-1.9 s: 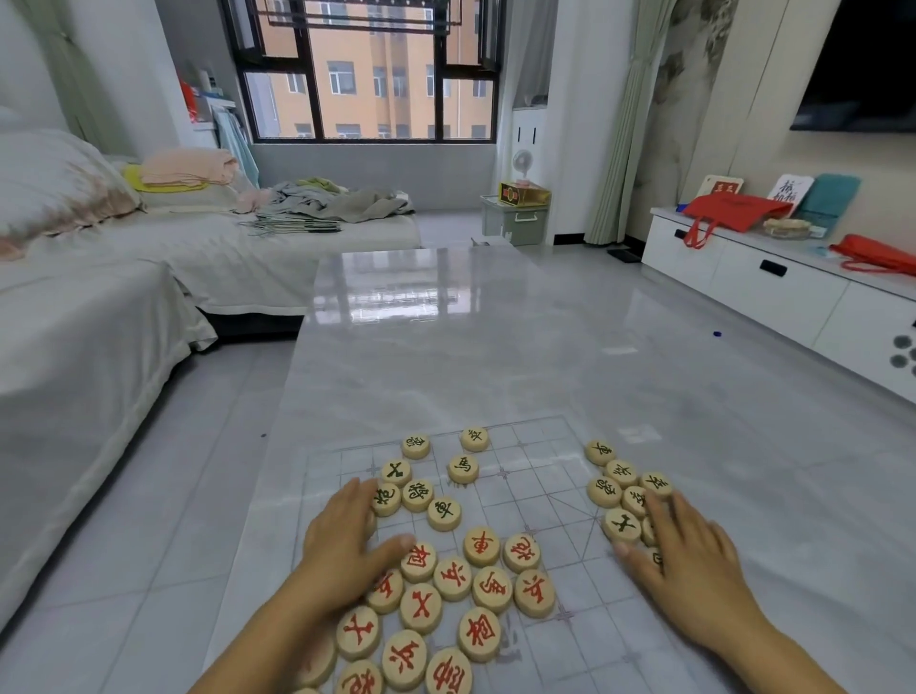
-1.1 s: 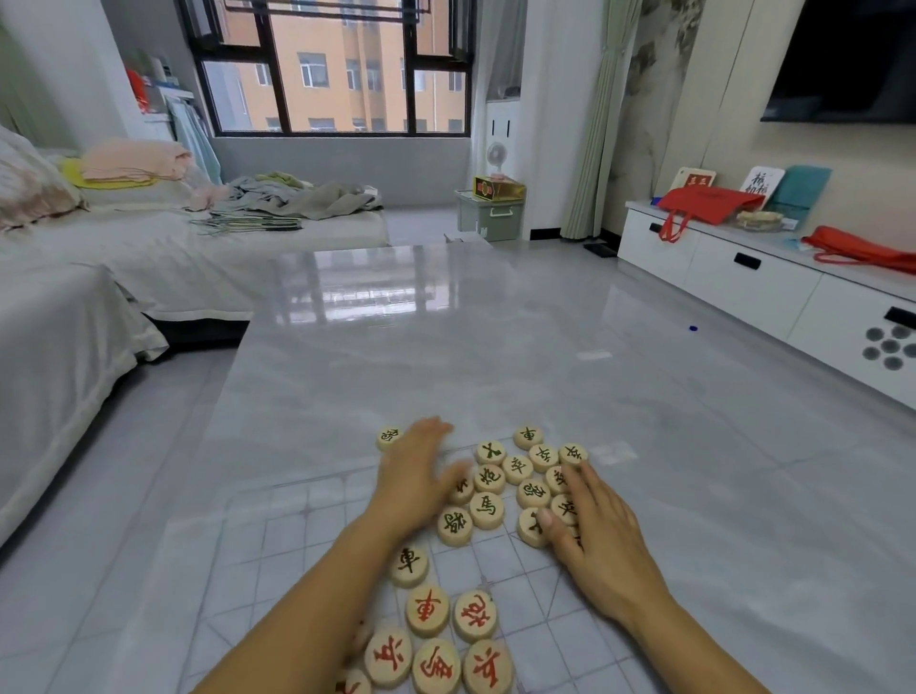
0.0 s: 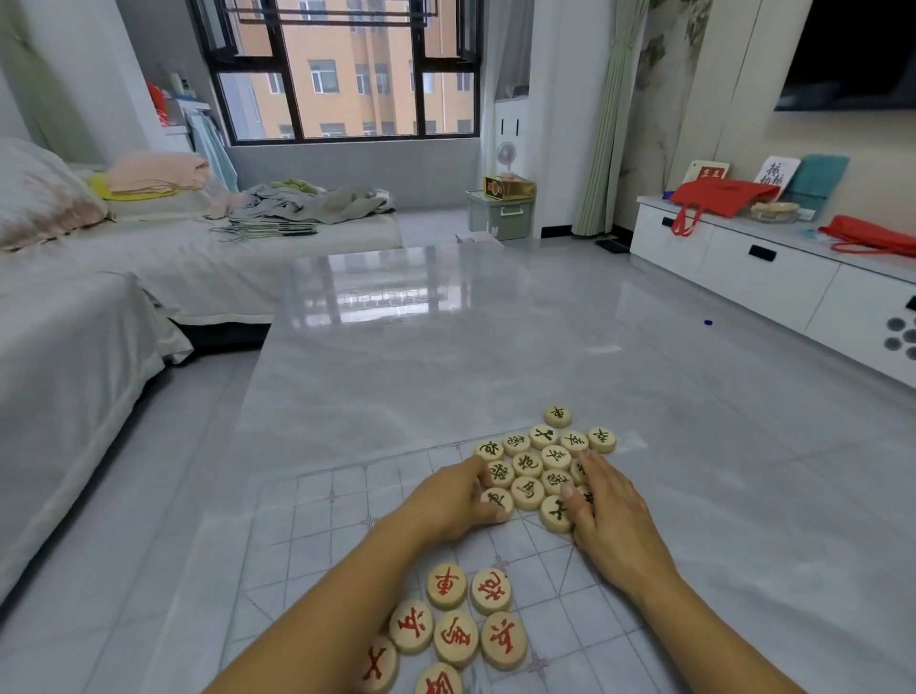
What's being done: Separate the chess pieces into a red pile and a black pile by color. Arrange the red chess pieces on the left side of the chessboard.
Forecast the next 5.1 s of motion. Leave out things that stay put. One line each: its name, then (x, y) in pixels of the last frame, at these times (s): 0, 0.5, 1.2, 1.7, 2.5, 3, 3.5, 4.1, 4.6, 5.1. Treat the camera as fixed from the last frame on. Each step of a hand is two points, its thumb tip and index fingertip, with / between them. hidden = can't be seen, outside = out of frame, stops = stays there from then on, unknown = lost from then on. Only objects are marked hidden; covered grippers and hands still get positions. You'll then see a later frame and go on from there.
red general chess piece: (439, 683) (439, 683) outside outside stops
red advisor chess piece: hidden hidden hidden (312, 607) (312, 607) (345, 580) (346, 552) stops
red advisor chess piece: (375, 664) (375, 664) (367, 610) (361, 560) stops
red elephant chess piece: (374, 601) (374, 601) (365, 583) (352, 552) stops
red elephant chess piece: (440, 692) (440, 692) (400, 687) (382, 673) stops
red chariot chess piece: hidden hidden hidden (275, 650) (275, 652) (298, 618) (318, 587) (335, 594) (340, 603) (334, 597)
red chariot chess piece: (447, 584) (447, 584) (435, 565) (432, 534) stops
red horse chess piece: hidden hidden outside (357, 690) (357, 690) (386, 645) (380, 624) stops
red horse chess piece: (455, 637) (455, 637) (429, 618) (417, 584) stops
red cannon chess piece: outside outside (314, 688) (316, 663) (316, 663) (332, 655) (310, 654) (310, 654) (324, 660) (318, 646)
red cannon chess piece: (491, 588) (491, 588) (455, 594) (431, 580) stops
red soldier chess piece: (411, 624) (411, 624) (408, 587) (406, 547) stops
red soldier chess piece: outside outside (351, 670) (337, 614) stops
red soldier chess piece: hidden (328, 659) (329, 598) (369, 510) stops
red soldier chess piece: hidden hidden (310, 641) (275, 596) (286, 589) (329, 547) (339, 522) stops
left hand: (509, 510)/(493, 484) outside/(304, 603) outside/(322, 566) (226, 625)/(232, 592) (292, 642)/(274, 583) (395, 665)/(342, 525) (299, 650)/(297, 530) (332, 664)/(344, 555) (345, 679)/(352, 605) (323, 671)/(325, 615)
right hand: (564, 480)/(578, 444) (568, 481)/(577, 449) outside/(434, 551) (441, 581)/(447, 525) (492, 579)/(478, 536) (495, 574)/(480, 536) (497, 560)/(488, 528) (487, 571)/(466, 540) (511, 561)/(495, 525) (500, 581)/(480, 541)

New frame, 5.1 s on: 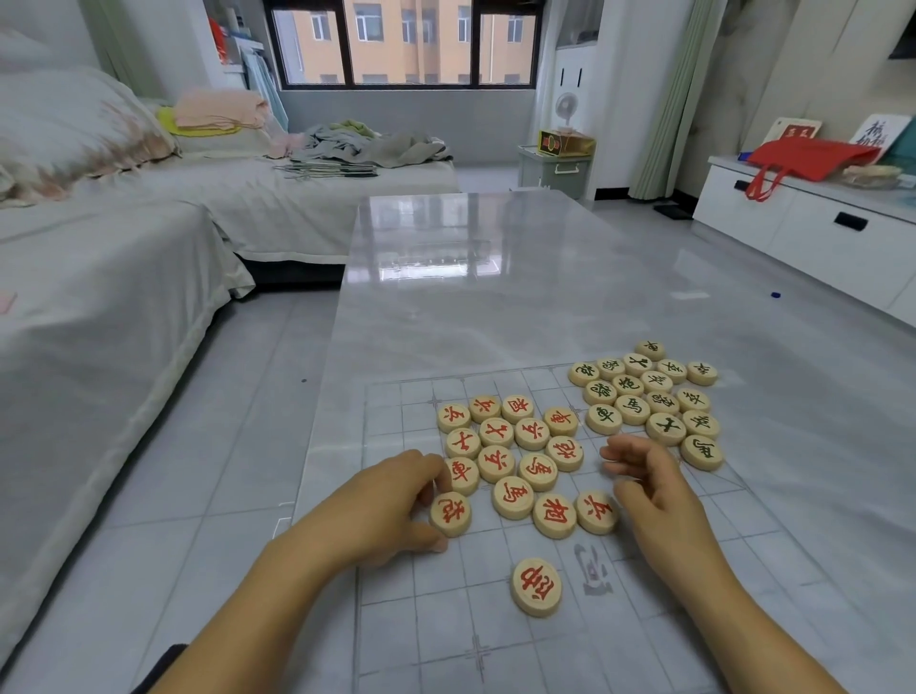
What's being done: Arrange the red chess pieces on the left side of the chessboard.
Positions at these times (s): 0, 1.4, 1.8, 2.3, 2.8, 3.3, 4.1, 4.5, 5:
red general chess piece: (537, 587) (537, 587) (537, 587) (537, 587) (537, 587) (537, 587) (537, 587) (512, 580) (368, 496)
red chariot chess piece: (561, 421) (561, 421) (557, 420) (572, 443) stops
red cannon chess piece: (451, 512) (452, 531) stops
left hand: (454, 534)/(452, 489) (441, 515)/(444, 439) (431, 504)/(436, 433) (433, 494)/(432, 431) (458, 484)/(465, 432) (448, 478)/(456, 444) (439, 504)/(437, 474) (349, 501)/(361, 458) (340, 506)/(350, 465)
right hand: (616, 479)/(601, 440) (607, 460)/(596, 424) (569, 414)/(549, 391) (582, 451)/(569, 425) (623, 439)/(605, 407) (630, 438)/(610, 413) (572, 488)/(563, 469) (495, 600)/(480, 546) (341, 504)/(366, 466)

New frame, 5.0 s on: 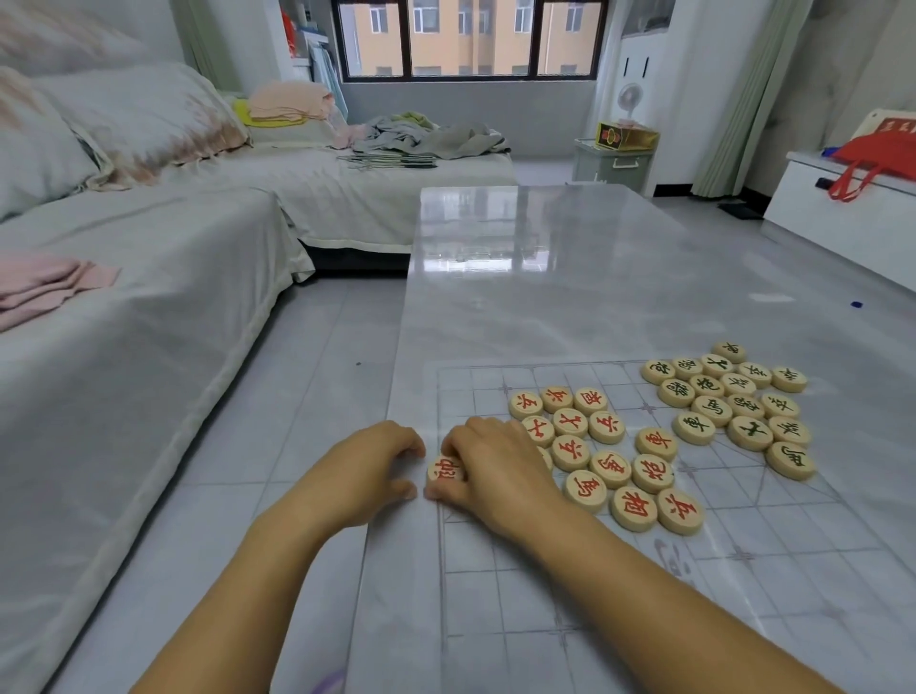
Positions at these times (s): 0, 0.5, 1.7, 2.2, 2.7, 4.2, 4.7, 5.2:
red advisor chess piece: (537, 429) (537, 429) (537, 429) (441, 411) (442, 425) (438, 433) stops
red advisor chess piece: (570, 421) (570, 421) (567, 419) (515, 466) (452, 527) (444, 524) stops
left hand: (420, 479)/(428, 442) (457, 485)/(455, 438) (539, 422)/(555, 394) (447, 423)/(442, 397) (437, 428)/(446, 402) (438, 439)/(440, 411) (438, 436)/(442, 408) (436, 438)/(439, 400)
right hand: (422, 476)/(443, 444) (615, 460)/(609, 433) (566, 422)/(558, 391) (502, 467)/(504, 436) (440, 535)/(444, 471) (443, 543)/(438, 491) (449, 545)/(442, 487) (564, 407)/(560, 389)

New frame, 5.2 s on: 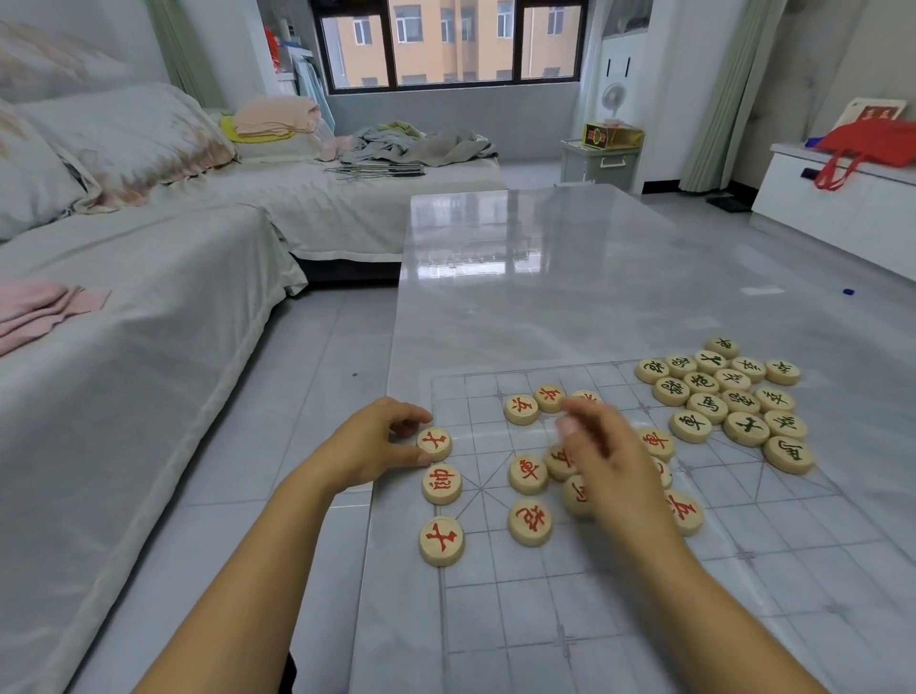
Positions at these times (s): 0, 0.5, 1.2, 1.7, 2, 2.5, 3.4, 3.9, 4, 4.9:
red chariot chess piece: (528, 474) (528, 474) (528, 474) (528, 474) (528, 474) (527, 473) (445, 387) (494, 437) stops
left hand: (431, 449)/(433, 410) (436, 418)/(438, 397) (460, 411)/(462, 392) (460, 416)/(461, 393) (462, 415)/(462, 393) (521, 467)/(527, 435) (452, 392)/(447, 366) (504, 438)/(495, 409) (505, 433)/(496, 401) (593, 506)/(597, 462)
right hand: (556, 414)/(552, 395) (716, 442)/(700, 424) (718, 449)/(695, 440) (717, 452)/(694, 458) (707, 445)/(683, 451) (708, 440)/(687, 448) (706, 442)/(686, 447) (700, 440)/(684, 447) (699, 439)/(683, 445) (691, 448)/(675, 433)

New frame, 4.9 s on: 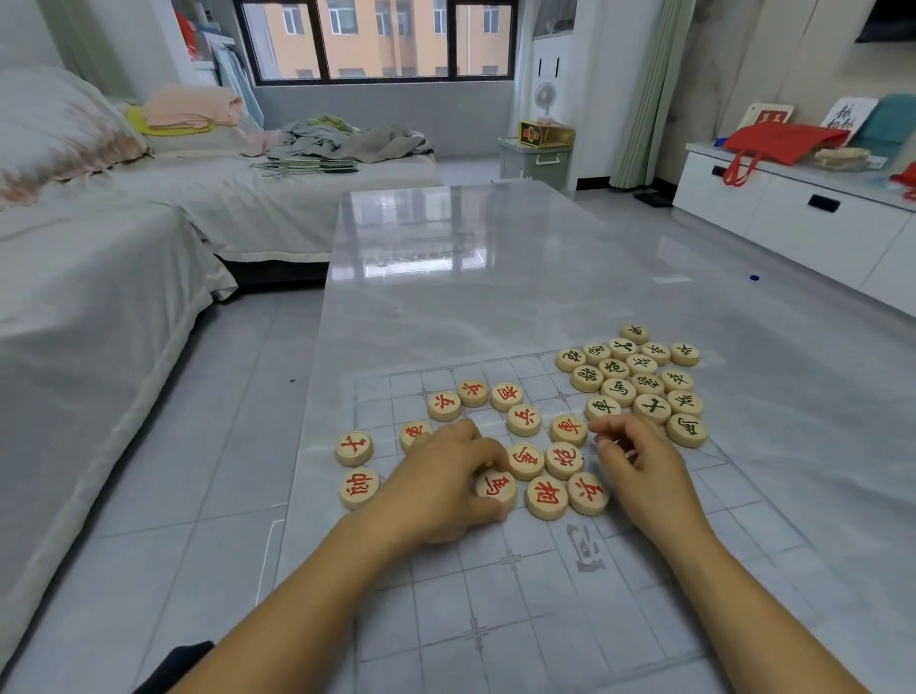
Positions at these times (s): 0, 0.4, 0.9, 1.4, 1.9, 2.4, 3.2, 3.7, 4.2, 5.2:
red elephant chess piece: (507, 396) (507, 396) (507, 396) (507, 396) (507, 396) (507, 396) (369, 384) (357, 407) (356, 407) (351, 411)
red elephant chess piece: (547, 497) (547, 497) (547, 497) (547, 497) (538, 495) (437, 609) (436, 612) (410, 614) (399, 610) (390, 611)
red horse chess piece: (495, 488) (410, 398) (352, 373) (437, 477) stops
red horse chess piece: (525, 461) (523, 461) (510, 479) (546, 559) stops
left hand: (510, 496)/(515, 453) (417, 408)/(424, 370) (360, 385)/(366, 345) (441, 488)/(468, 455) (417, 447)/(424, 426) (425, 420)/(430, 395) (370, 395)/(383, 369) (346, 426)/(358, 377) (354, 419)/(369, 390) (353, 419)/(356, 396)
right hand: (601, 432)/(586, 419) (519, 447)/(524, 416) (491, 471)/(492, 443) (536, 545)/(539, 488) (517, 487)/(521, 447) (398, 637)/(458, 616) (401, 651)/(448, 620) (385, 651)/(405, 589) (375, 653)/(395, 569) (377, 663)/(388, 586)

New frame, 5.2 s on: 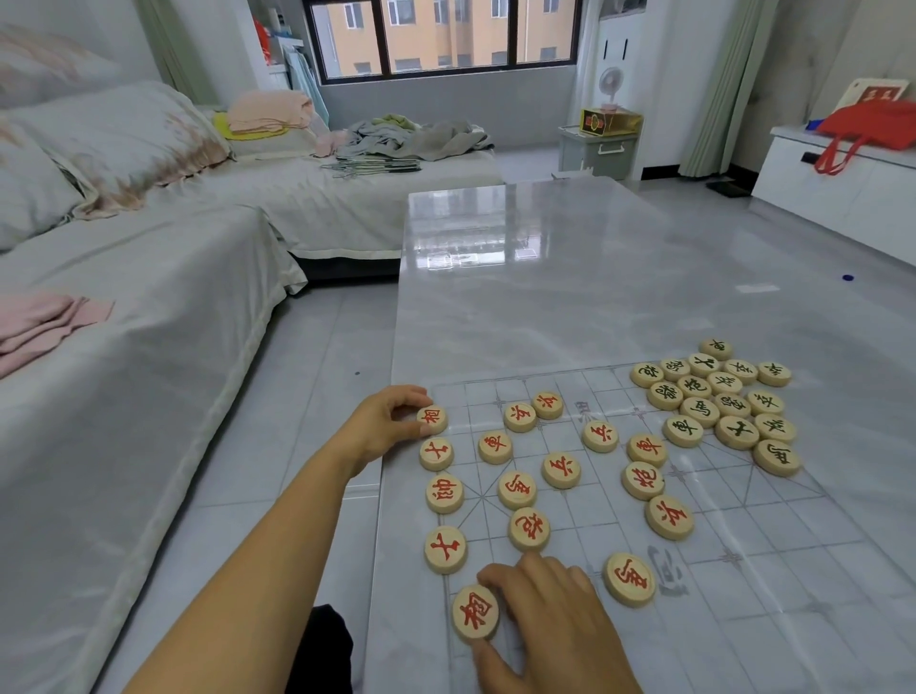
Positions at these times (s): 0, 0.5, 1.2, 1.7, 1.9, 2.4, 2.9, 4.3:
red elephant chess piece: (475, 611) (457, 624) (449, 602) stops
right hand: (467, 658)/(475, 589) (434, 676)/(468, 613) (440, 633)/(449, 578) (443, 635)/(451, 579) (443, 638)/(453, 579) (445, 642)/(455, 583) stops

